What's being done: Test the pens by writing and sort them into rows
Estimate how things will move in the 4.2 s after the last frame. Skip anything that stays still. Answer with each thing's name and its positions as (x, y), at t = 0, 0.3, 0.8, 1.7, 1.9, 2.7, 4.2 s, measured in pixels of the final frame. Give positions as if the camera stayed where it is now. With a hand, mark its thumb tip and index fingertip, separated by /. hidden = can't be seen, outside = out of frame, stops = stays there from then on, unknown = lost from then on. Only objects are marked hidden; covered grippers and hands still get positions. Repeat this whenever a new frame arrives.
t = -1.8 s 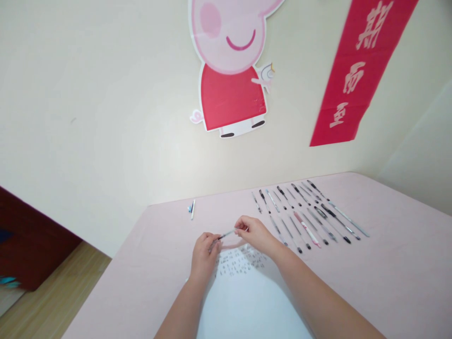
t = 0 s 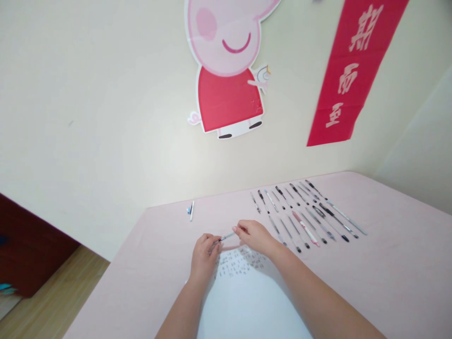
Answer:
clear gel pen with black tip: (225, 237) (224, 238) (224, 238) (226, 237) (221, 236) (223, 238) (222, 228)
left hand: (219, 244)/(223, 239) (218, 244)/(223, 239) (219, 244)/(223, 239) (219, 242)/(222, 239) (219, 242)/(221, 238) (222, 244)/(224, 241) (227, 248)/(225, 238)
right hand: (235, 229)/(241, 237) (235, 230)/(240, 239) (235, 230)/(238, 238) (234, 227)/(239, 241) (230, 230)/(227, 227) (231, 228)/(225, 227) (234, 234)/(231, 214)

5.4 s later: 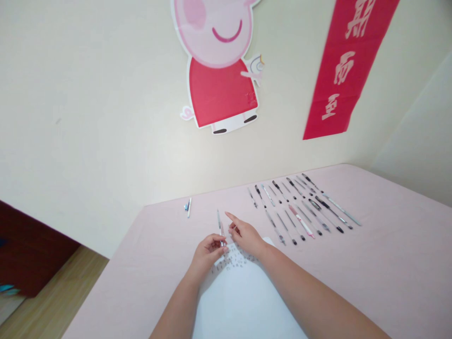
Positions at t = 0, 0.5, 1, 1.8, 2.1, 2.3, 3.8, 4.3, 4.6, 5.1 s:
clear gel pen with black tip: (220, 227) (226, 232) (232, 235) (237, 250) (234, 255) (234, 257) stops
left hand: (228, 248)/(225, 241) (231, 254)/(230, 245) (230, 254)/(230, 234) (218, 240)/(219, 236) (220, 260)/(222, 242) (217, 272)/(222, 245) stops
right hand: (232, 231)/(225, 213) (232, 232)/(222, 215) (235, 227)/(228, 219) (224, 267)/(223, 264) (226, 270)/(222, 270) stops

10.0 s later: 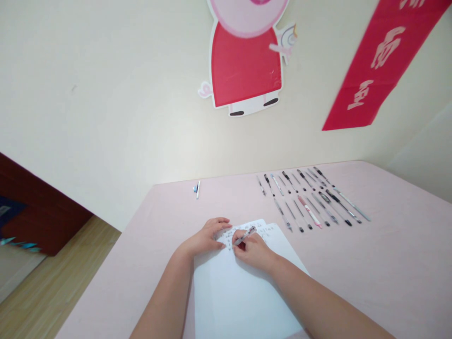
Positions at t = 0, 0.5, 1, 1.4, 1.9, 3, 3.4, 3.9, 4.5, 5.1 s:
clear gel pen with black tip: (244, 236) (245, 236) (245, 236) (247, 233) (254, 229) (254, 242) (253, 229) (251, 226) (246, 216) (234, 211)
left hand: (223, 248)/(232, 228) (223, 248)/(232, 228) (223, 248)/(232, 227) (222, 248)/(231, 227) (223, 247)/(232, 227) (270, 247)/(271, 241) (262, 243)/(267, 241) (261, 244)/(266, 241) (249, 235)/(254, 227) (241, 234)/(246, 218)
right hand: (238, 246)/(233, 247) (239, 247)/(234, 248) (239, 248)/(234, 249) (239, 245)/(235, 245) (242, 232)/(237, 231) (244, 233)/(237, 224) (244, 228)/(238, 215) (246, 226)/(241, 212) (249, 218)/(246, 210) (240, 224)/(235, 219)

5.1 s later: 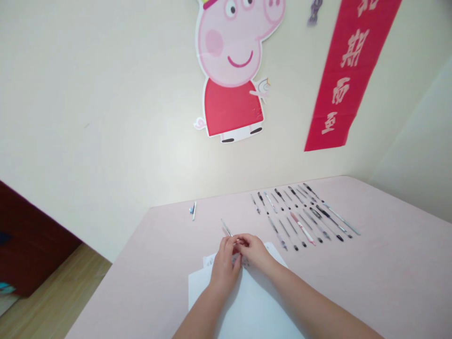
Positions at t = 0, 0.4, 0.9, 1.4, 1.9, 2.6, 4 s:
clear gel pen with black tip: (228, 232) (247, 211) (250, 204) stops
white pen barrel: (194, 210) (194, 210) (194, 210) (194, 210) (194, 210) (194, 210) (221, 221)
left hand: (237, 256)/(241, 239) (236, 256)/(238, 237) (236, 257)/(239, 237) (235, 256)/(239, 237) (234, 256)/(239, 238) (231, 263)/(238, 242) (212, 226)/(218, 220)
right hand: (235, 245)/(231, 241) (252, 220)/(250, 214) (252, 214)/(250, 214) (246, 220)/(245, 216) (256, 242)/(252, 244) (257, 250)/(256, 252) (254, 242)/(250, 245)

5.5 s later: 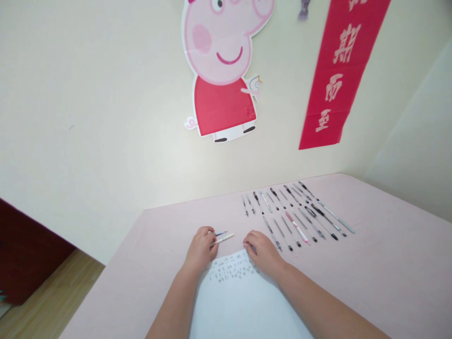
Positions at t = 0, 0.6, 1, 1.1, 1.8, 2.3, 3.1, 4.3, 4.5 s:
white pen barrel: (222, 240) (208, 227) (217, 234) (217, 234) (218, 234) (234, 240) (226, 238) (234, 239) (235, 240)
blue ink refill: (220, 234) (217, 235) (216, 236) (216, 236) (215, 238) (241, 245) (257, 226) (244, 236) (245, 236)
left hand: (216, 243)/(218, 244) (207, 236)/(212, 235) (214, 238)/(216, 240) (214, 238)/(216, 240) (213, 240)/(215, 242) (238, 250)/(238, 251) (224, 244)/(225, 250) (232, 243)/(233, 246) (233, 243)/(235, 244)
right hand: (247, 243)/(244, 248) (248, 244)/(244, 247) (248, 244)/(244, 248) (248, 244)/(244, 248) (247, 243)/(244, 248) (243, 238)/(241, 242) (266, 220)/(262, 224) (247, 234)/(242, 232) (245, 237)/(239, 233)

